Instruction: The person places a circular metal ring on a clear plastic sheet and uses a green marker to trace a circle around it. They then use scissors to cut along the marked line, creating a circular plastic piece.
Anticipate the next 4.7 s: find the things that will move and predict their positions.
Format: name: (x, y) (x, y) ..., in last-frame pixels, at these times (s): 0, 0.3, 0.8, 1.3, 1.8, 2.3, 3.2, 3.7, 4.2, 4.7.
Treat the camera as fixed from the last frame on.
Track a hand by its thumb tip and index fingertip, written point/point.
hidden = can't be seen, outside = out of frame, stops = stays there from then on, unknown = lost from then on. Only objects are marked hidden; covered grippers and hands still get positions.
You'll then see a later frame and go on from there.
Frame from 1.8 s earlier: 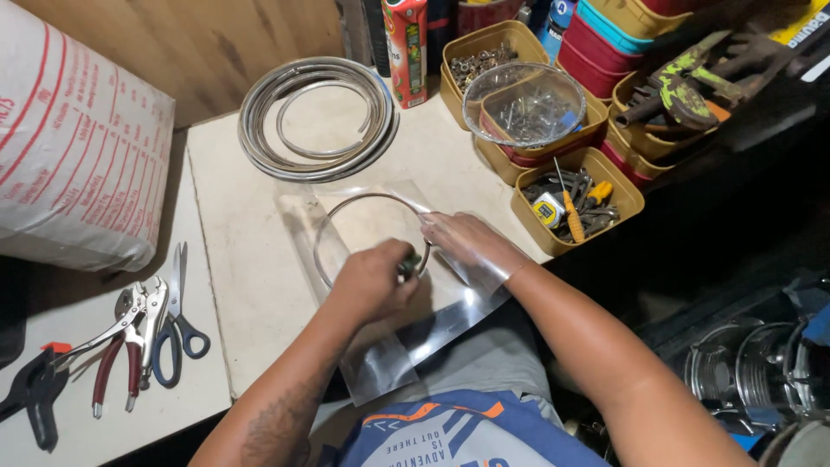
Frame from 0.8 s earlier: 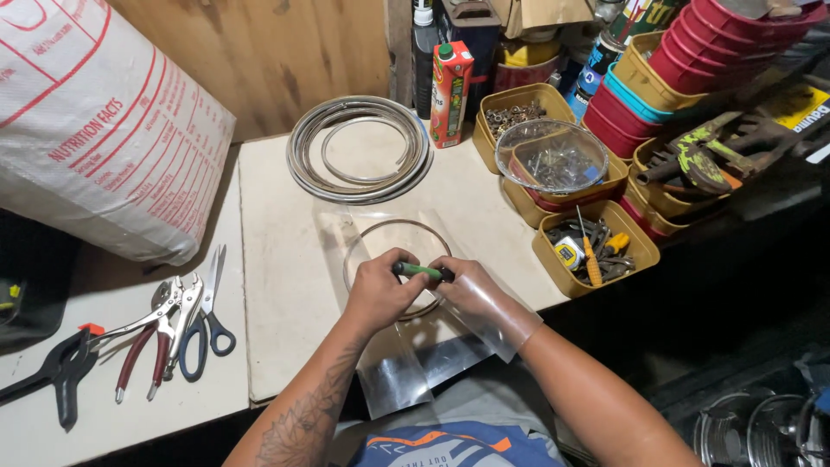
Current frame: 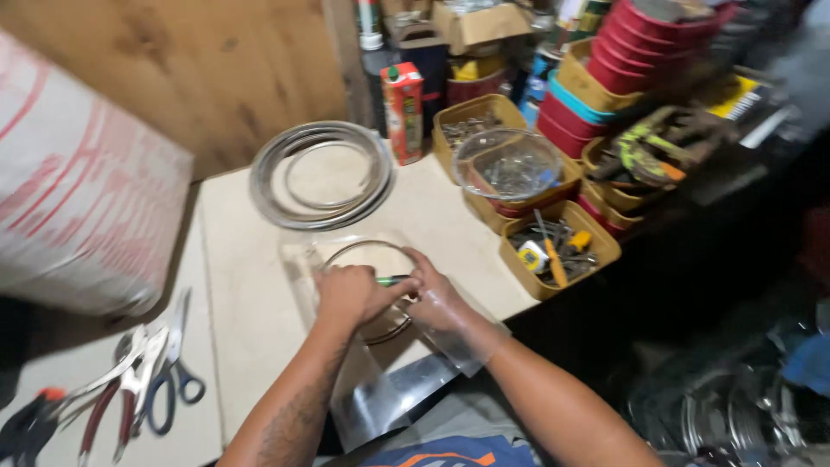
green marker: (393, 280) (412, 264) (545, 237) (557, 237) stops
thin metal ring: (368, 291) (368, 291) (368, 291) (368, 291) (368, 291) (368, 291) (368, 291) (368, 291) (355, 256) (344, 185)
clear plastic sheet: (383, 322) (380, 324) (373, 313) (379, 322) (383, 312) (389, 308) (331, 315) (325, 310) (343, 296) (351, 288)
dark-handled scissors: (172, 363) (172, 363) (172, 363) (172, 363) (172, 363) (179, 351) (365, 334) (353, 312) (307, 252) (291, 177)
left hand: (415, 280)/(371, 290) (443, 266)/(406, 279) (543, 245)/(526, 216) (371, 351)/(359, 326) (174, 395)/(171, 388) (186, 382)/(185, 389) (382, 384)/(361, 358) (334, 352)/(321, 324) (308, 290)/(292, 277) (321, 189)/(321, 187)
right hand: (407, 305)/(404, 253) (415, 304)/(421, 284) (416, 290)/(418, 271) (431, 282)/(431, 267) (424, 290)/(427, 276) (430, 297)/(425, 277) (371, 317)/(378, 298) (366, 323)/(373, 322) (396, 298)/(411, 286) (388, 306)/(391, 301)

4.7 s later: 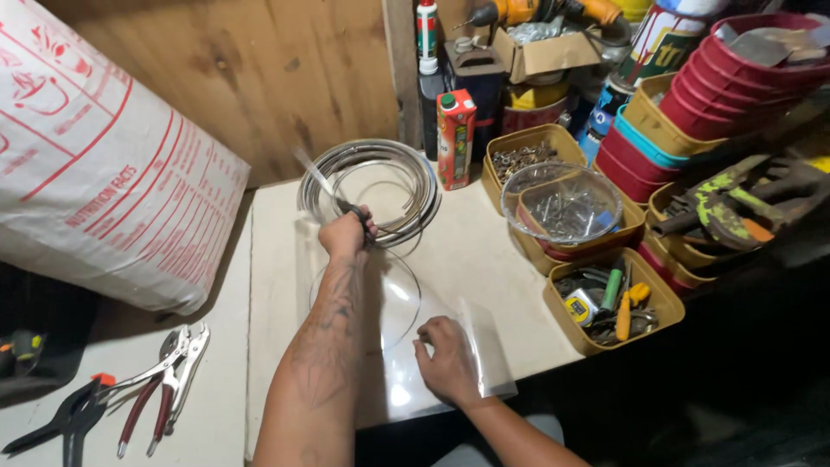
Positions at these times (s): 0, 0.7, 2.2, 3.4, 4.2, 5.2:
thin metal ring: (388, 208) (371, 195) stops
clear plastic sheet: (383, 318) (379, 320) (369, 335) (354, 312) (347, 337) (373, 306)
dark-handled scissors: (337, 198) (360, 289) (254, 360) (242, 351) (287, 250) (336, 256)
left hand: (365, 212)/(365, 211) (365, 334)/(347, 318) (269, 401)/(237, 392) (261, 401)/(226, 383) (295, 289)/(266, 281) (335, 290)/(311, 275)
right hand: (418, 341)/(422, 336) (450, 340)/(434, 324) (488, 321)/(482, 319) (410, 263)/(412, 260) (389, 326)/(399, 324) (436, 324)/(440, 323)

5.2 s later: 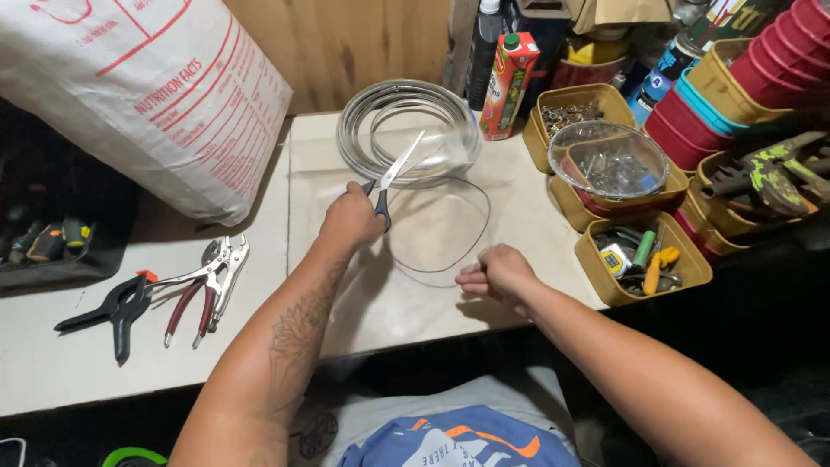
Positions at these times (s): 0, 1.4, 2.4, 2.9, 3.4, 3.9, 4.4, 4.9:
clear plastic sheet: (418, 236) (436, 255) (422, 266) (399, 265) (401, 275) stops
dark-handled scissors: (385, 184) (361, 304) (307, 376) (329, 380) (341, 377) (342, 379) (345, 375) (345, 368)
left hand: (381, 217)/(358, 200) (332, 342)/(332, 308) (317, 428)/(297, 424) (347, 427)/(321, 446) (360, 419)/(334, 442) (362, 421)/(339, 445) (365, 413)/(348, 441) (365, 402)/(346, 424)
right hand: (480, 258)/(479, 259) (424, 272)/(426, 246) (386, 325)/(367, 266) (394, 321)/(345, 274) (374, 345)/(351, 272) (373, 348)/(351, 271) (373, 348)/(352, 272) (374, 350)/(361, 266)

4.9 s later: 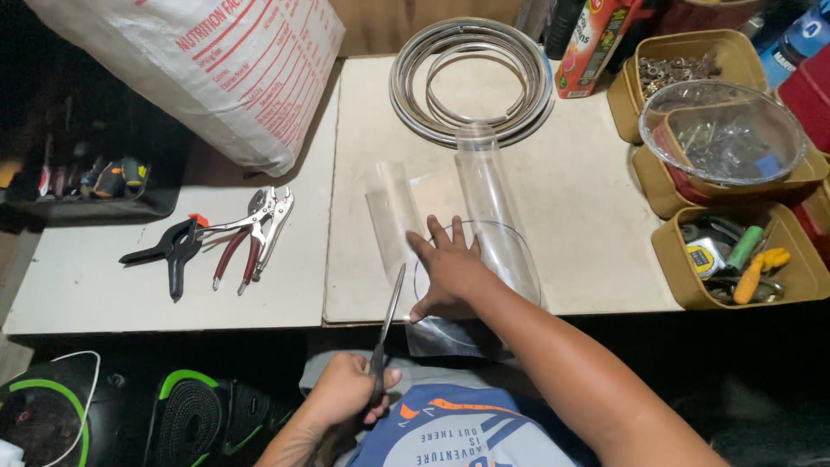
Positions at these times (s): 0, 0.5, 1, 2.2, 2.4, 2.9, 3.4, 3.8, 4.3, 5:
clear plastic sheet: (454, 246) (465, 246) (453, 249) (480, 255) (481, 257) (482, 258) (484, 257) (487, 257) stops
dark-handled scissors: (384, 337) (385, 328) (384, 329) (402, 320) (401, 321) (394, 317) (393, 314) (392, 310) (395, 312) (396, 304)
left hand: (401, 373)/(380, 393) (402, 365)/(381, 386) (403, 362)/(379, 384) (420, 355)/(396, 371) (419, 353)/(398, 375) (409, 347)/(390, 366) (408, 346)/(388, 365) (405, 342)/(380, 357) (409, 352)/(389, 366) (411, 335)/(388, 349)
right hand: (415, 324)/(409, 233) (417, 279)/(424, 233) (425, 271)/(403, 209) (447, 287)/(477, 238) (440, 289)/(462, 243) (439, 308)/(450, 250) (447, 317)/(446, 257) (457, 325)/(443, 266) (469, 286)/(461, 265) (451, 290)/(446, 255)

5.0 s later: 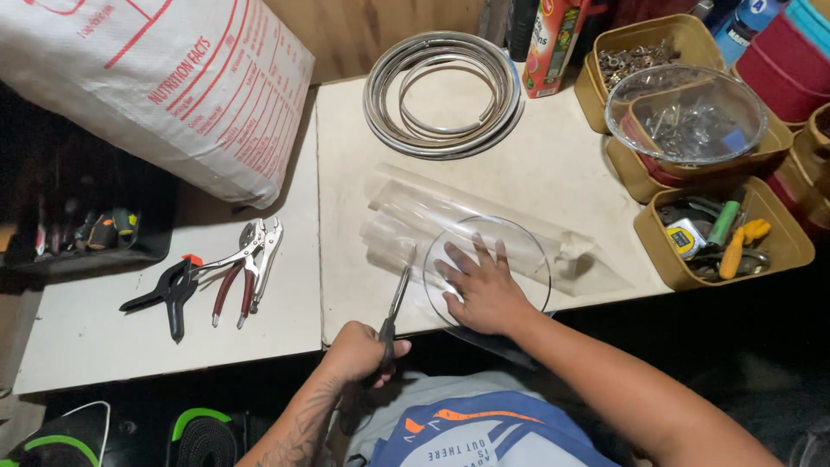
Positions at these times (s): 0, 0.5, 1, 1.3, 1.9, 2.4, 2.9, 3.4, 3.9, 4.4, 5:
clear plastic sheet: (477, 254) (472, 255) (470, 257) (469, 251) (464, 254) (462, 256) (460, 257) (459, 252) (459, 247) (456, 245) (449, 255)
dark-handled scissors: (392, 318) (394, 314) (392, 319) (399, 323) (399, 306) (400, 304) (400, 306) (401, 304) (394, 294) (391, 289) (403, 305)
left hand: (410, 346)/(388, 362) (410, 344)/(390, 355) (406, 354)/(389, 366) (419, 353)/(401, 371) (416, 340)/(392, 351) (417, 332)/(398, 344) (417, 339)/(400, 350) (418, 339)/(401, 351) (405, 330)/(386, 337) (400, 325)/(378, 332) (417, 339)/(396, 348)
right hand: (445, 296)/(437, 263) (451, 302)/(436, 272) (463, 307)/(444, 282) (463, 272)/(452, 255) (452, 289)/(441, 256) (454, 293)/(441, 263) (462, 288)/(443, 267) (449, 281)/(451, 210) (451, 277)/(438, 198) (451, 277)/(438, 196) (451, 265)/(459, 229)

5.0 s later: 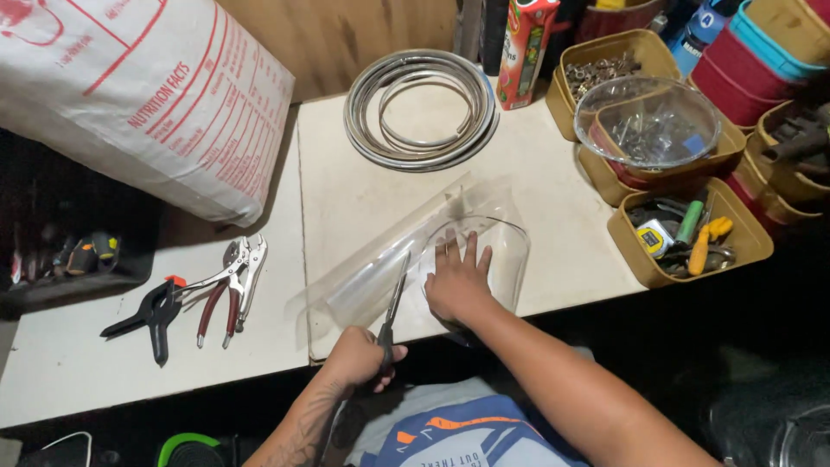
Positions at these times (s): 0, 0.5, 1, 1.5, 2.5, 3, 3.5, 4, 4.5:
clear plastic sheet: (434, 266) (436, 265) (433, 266) (430, 263) (426, 258) (425, 255) (428, 250) (430, 244) (433, 239)
dark-handled scissors: (390, 318) (389, 310) (388, 300) (381, 294) (382, 277) (379, 260) (380, 248) (382, 237) (392, 224)
left hand: (406, 351)/(385, 361) (403, 341)/(383, 351) (403, 332)/(385, 344) (393, 331)/(374, 340) (388, 310)/(370, 314) (382, 296)/(363, 296) (377, 280)/(360, 281) (374, 264)/(358, 265) (386, 250)/(369, 249)
right hand: (436, 276)/(443, 240) (427, 282)/(438, 243) (428, 287)/(435, 248) (429, 291)/(431, 251) (433, 299)/(425, 256) (440, 302)/(421, 262) (445, 304)/(422, 265) (450, 305)/(425, 268) (459, 307)/(427, 272)

